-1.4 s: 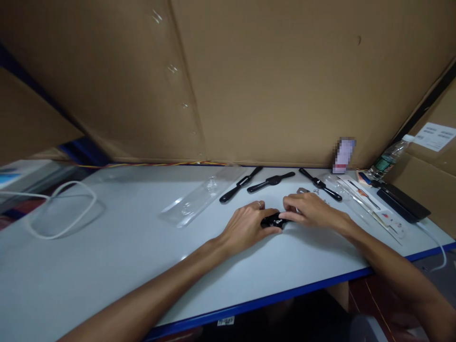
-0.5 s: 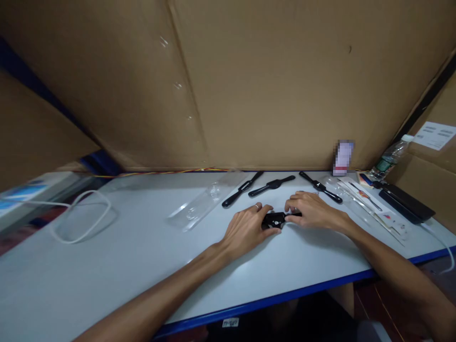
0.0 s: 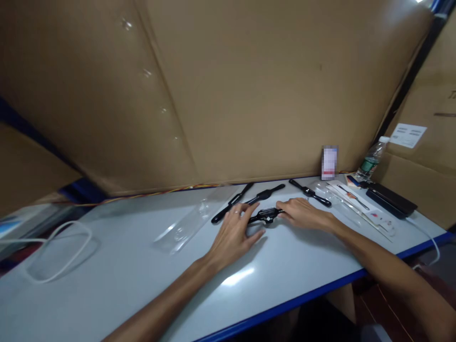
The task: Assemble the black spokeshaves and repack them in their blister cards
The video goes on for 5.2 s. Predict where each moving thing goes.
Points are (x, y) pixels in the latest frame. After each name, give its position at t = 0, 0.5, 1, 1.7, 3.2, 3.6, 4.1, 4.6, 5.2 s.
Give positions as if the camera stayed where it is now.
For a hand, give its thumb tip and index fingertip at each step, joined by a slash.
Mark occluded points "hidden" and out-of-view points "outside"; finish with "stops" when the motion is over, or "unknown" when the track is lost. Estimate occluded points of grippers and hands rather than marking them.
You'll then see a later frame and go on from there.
black spokeshave with blade fitted: (267, 216) (316, 170) (298, 186) (311, 191) stops
left hand: (261, 227)/(260, 204) (259, 230)/(264, 236) (259, 230)/(265, 237) (260, 230)/(265, 237) (254, 219)/(255, 210) (253, 217)/(255, 211) (252, 219)/(253, 211) stops
right hand: (281, 213)/(280, 211) (323, 176)/(323, 175) (308, 191)/(309, 192) (302, 192)/(305, 196) (333, 162)/(331, 166) (335, 166)/(329, 165) (340, 174)/(333, 173) (334, 176)/(328, 176) (335, 176)/(329, 175)

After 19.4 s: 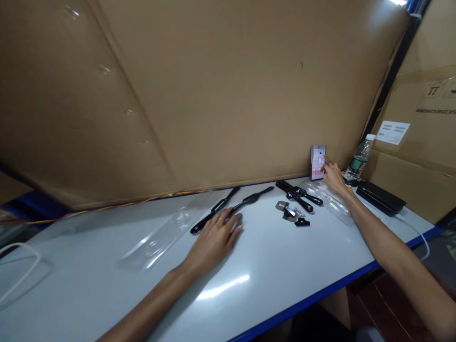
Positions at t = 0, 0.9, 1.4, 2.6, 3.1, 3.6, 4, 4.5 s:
left hand: (238, 226)/(241, 216) (239, 225)/(241, 217) (239, 226)/(240, 217) (239, 226)/(240, 217) (241, 224)/(244, 218) (231, 220)/(233, 223) (217, 215)/(212, 214) (215, 211)/(215, 208)
right hand: (327, 174)/(320, 172) (327, 174)/(319, 172) (327, 174)/(319, 172) (328, 174)/(321, 171) (322, 162)/(316, 154) (284, 187)/(283, 189) (283, 204)/(284, 198) (294, 186)/(293, 187)

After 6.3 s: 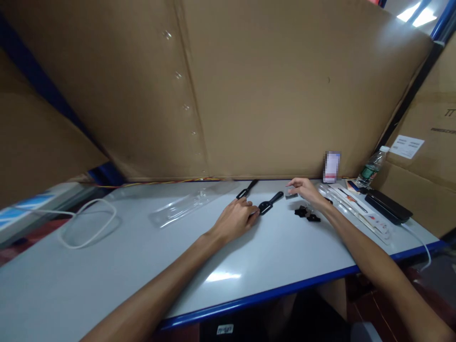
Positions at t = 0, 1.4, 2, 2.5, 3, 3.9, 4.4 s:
black spokeshave body: (265, 206) (264, 223) (263, 220) (266, 220) (269, 219) stops
flat steel spokeshave blade: (291, 191) (276, 207) (276, 208) (276, 206) (270, 205) (269, 211) (269, 213)
left hand: (256, 212)/(259, 215) (265, 224)/(267, 210) (261, 222)/(257, 219) (262, 225)/(256, 220) (266, 225)/(260, 221) stops
right hand: (289, 191)/(287, 187) (280, 207)/(275, 207) (278, 214)/(279, 207) (277, 213)/(275, 206) (272, 204)/(272, 204) (272, 209)/(268, 206) (272, 213)/(269, 213)

